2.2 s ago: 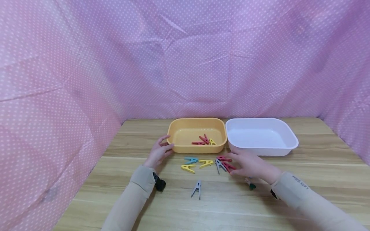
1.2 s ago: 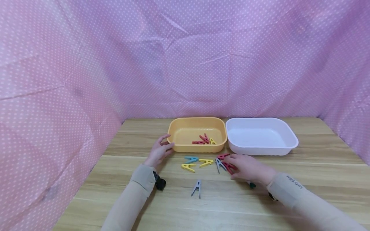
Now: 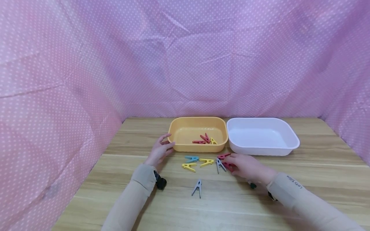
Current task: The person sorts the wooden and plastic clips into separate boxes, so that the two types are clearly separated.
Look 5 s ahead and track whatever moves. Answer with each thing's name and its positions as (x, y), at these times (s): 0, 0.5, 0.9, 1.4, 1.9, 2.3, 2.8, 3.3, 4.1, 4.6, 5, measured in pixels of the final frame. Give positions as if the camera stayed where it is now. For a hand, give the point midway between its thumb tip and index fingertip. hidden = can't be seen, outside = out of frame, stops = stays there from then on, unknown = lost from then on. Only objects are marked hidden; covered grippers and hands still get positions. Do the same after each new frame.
red plastic clothespin: (228, 166) (228, 164) (228, 163) (228, 161) (228, 160) (227, 157) (226, 152) (224, 144) (220, 135) (219, 131) (219, 128)
right hand: (226, 170) (227, 168) (227, 168) (226, 165) (226, 163) (225, 162) (223, 154) (222, 149) (219, 140) (217, 136) (216, 133)

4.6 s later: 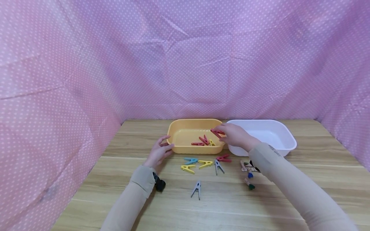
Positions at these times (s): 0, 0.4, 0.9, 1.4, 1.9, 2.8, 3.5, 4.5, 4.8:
right hand: (216, 137) (215, 134) (214, 132) (214, 131) (213, 131) (215, 130) (217, 134) (220, 149) (221, 152)

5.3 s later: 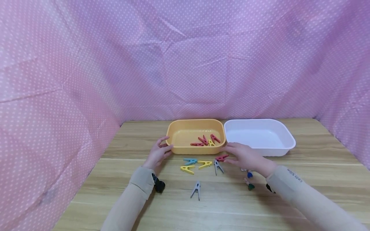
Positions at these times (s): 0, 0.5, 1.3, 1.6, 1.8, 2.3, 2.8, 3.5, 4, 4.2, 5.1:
red plastic clothespin: (222, 158) (222, 158) (222, 158) (222, 158) (222, 160) (225, 163) stops
right hand: (221, 158) (221, 164) (218, 168) (218, 168) (218, 169) (221, 171) (226, 169) stops

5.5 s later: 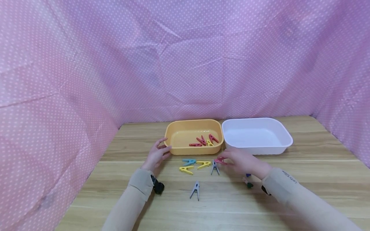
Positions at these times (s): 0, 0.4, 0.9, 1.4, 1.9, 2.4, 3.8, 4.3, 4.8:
red plastic clothespin: (221, 160) (218, 156) (212, 146) (209, 135) (210, 131) (209, 132) (211, 143) stops
right hand: (219, 165) (216, 160) (211, 149) (207, 139) (207, 135) (206, 136) (208, 142) (206, 145) (205, 153)

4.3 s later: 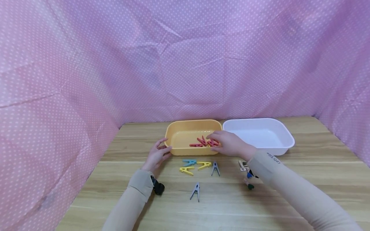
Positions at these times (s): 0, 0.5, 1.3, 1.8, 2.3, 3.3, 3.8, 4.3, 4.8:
right hand: (207, 146) (206, 153) (209, 168) (212, 177) (213, 180) (214, 182) (214, 181) (215, 181) (213, 179)

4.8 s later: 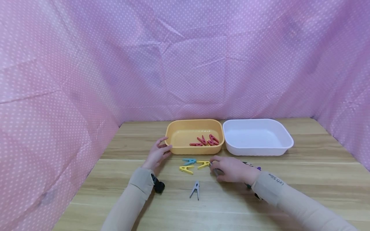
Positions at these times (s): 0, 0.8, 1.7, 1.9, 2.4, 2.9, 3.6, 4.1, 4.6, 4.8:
gray plastic clothespin: (214, 169) (213, 163) (213, 156) (212, 153) (211, 145) (210, 137) (213, 132) (212, 133) (212, 135) (212, 136)
right hand: (213, 177) (211, 171) (210, 164) (210, 161) (210, 153) (209, 145) (208, 137) stops

